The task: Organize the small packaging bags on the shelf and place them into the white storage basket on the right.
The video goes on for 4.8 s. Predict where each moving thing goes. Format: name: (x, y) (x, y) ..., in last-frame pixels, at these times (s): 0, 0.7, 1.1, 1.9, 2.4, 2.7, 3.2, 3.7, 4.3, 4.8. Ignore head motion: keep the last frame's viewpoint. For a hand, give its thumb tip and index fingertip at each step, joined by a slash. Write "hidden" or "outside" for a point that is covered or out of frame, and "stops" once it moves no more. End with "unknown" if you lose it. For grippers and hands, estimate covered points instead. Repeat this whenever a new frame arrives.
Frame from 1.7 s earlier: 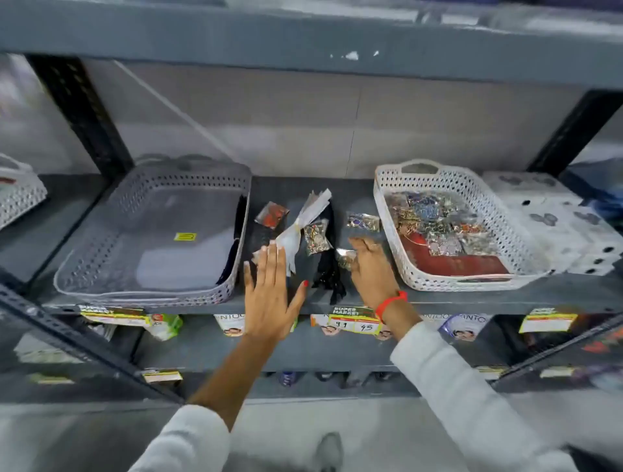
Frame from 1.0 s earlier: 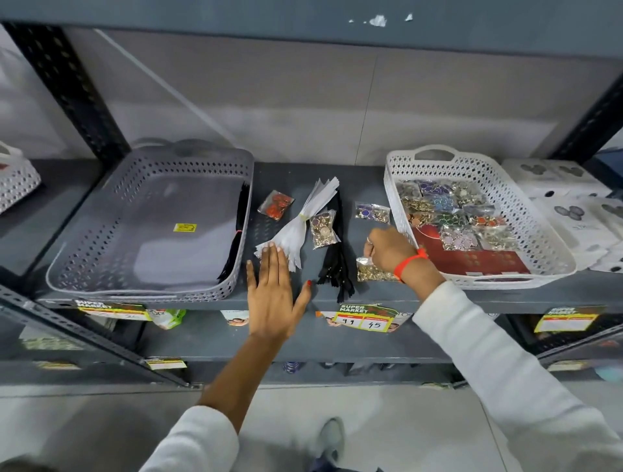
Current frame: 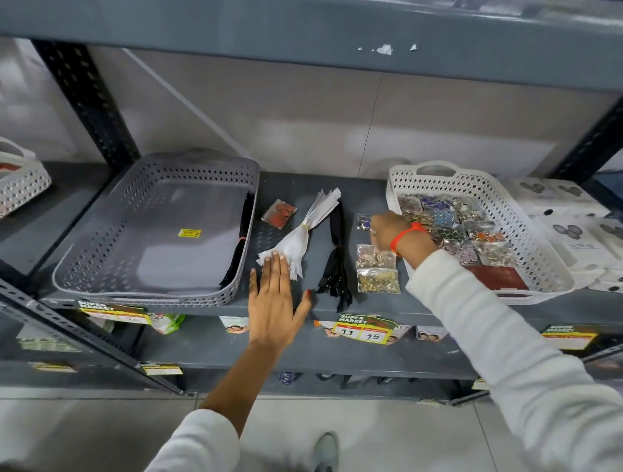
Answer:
small bag of blue beads: (365, 223) (366, 224) (372, 238) (372, 241) stops
small bag of orange beads: (278, 214) (278, 214) (278, 214) (274, 218) (364, 200) (366, 224) (374, 225) stops
bundle of white cable ties: (301, 232) (301, 232) (301, 232) (301, 232) (301, 232) (301, 232) (297, 233) (271, 209) stops
bundle of black cable ties: (337, 258) (337, 258) (337, 258) (337, 258) (337, 258) (337, 258) (337, 258) (337, 258) (337, 252) (304, 209)
left hand: (307, 288)/(279, 261) (307, 288)/(279, 260) (305, 288)/(279, 259) (307, 289)/(279, 263) (306, 290)/(279, 259) (305, 290)/(279, 262) (306, 290)/(279, 263) (302, 296)/(295, 274) stops
right hand: (383, 236)/(377, 235) (376, 210)/(369, 205) (377, 222)/(366, 224) (269, 203)/(269, 199) (366, 179)/(366, 186) (370, 211)/(372, 207) (288, 224)/(305, 222) (266, 196)/(272, 195) (330, 225)/(344, 212) (304, 197)/(309, 186)

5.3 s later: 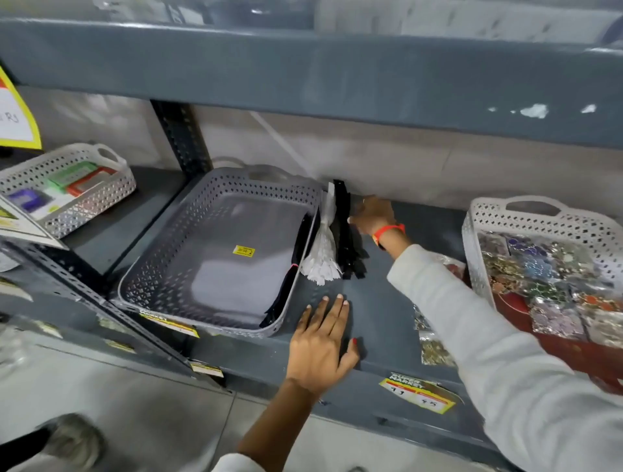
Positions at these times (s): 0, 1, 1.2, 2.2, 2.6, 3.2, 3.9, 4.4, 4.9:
small bag of gold beads: (436, 351) (481, 300) (529, 291) (515, 309) stops
small bag of bronze beads: (422, 324) (422, 324) (422, 324) (438, 323) (529, 283) (519, 338) stops
small bag of blue beads: (440, 293) (440, 293) (440, 293) (440, 293) (440, 293) (440, 293) (438, 298) (552, 292) (577, 356)
left hand: (353, 342)/(344, 309) (405, 347)/(385, 301) (404, 346)/(383, 301) (405, 345)/(384, 304) (406, 346)/(384, 306) (407, 345)/(384, 302) (402, 342)/(380, 311) stops
right hand: (350, 222)/(352, 221) (500, 288)/(484, 283) (558, 282)/(537, 278) (454, 306)/(436, 303) (569, 262)/(544, 260) (526, 292)/(506, 292) (455, 280)/(444, 286) (586, 274)/(561, 272) (593, 325)/(575, 324)

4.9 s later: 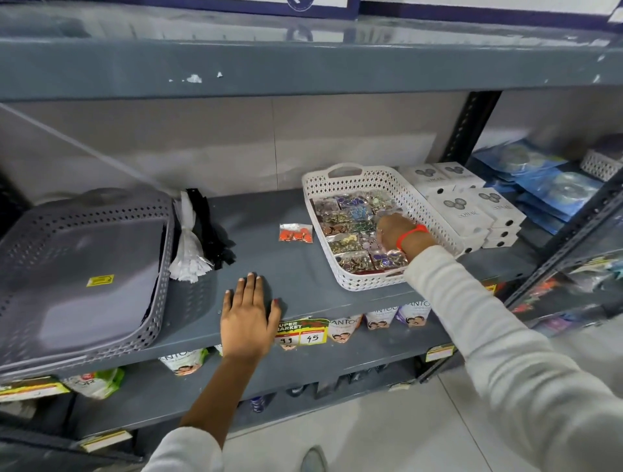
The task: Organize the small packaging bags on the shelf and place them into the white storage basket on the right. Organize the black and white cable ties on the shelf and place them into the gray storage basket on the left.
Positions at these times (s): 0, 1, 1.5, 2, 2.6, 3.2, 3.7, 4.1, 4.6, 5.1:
small bag of orange beads: (295, 233) (289, 243) (375, 210) (415, 254) stops
bundle of black cable ties: (208, 231) (208, 231) (208, 231) (208, 231) (208, 231) (212, 224) (137, 191) (148, 272) (142, 267) (142, 267)
left hand: (275, 299)/(256, 284) (275, 300)/(256, 287) (276, 300)/(256, 284) (274, 300)/(255, 281) (222, 241)/(205, 226) (214, 234)/(204, 226) (142, 210)/(143, 208) (153, 284)/(142, 282) (206, 206)/(200, 217) (204, 249)/(186, 236)
right hand: (387, 235)/(381, 239) (294, 228)/(290, 223) (389, 185)/(381, 184) (414, 241)/(410, 235) (267, 273)/(270, 254) (255, 302)/(269, 298) (253, 298)/(269, 292) (250, 290)/(265, 273) stops

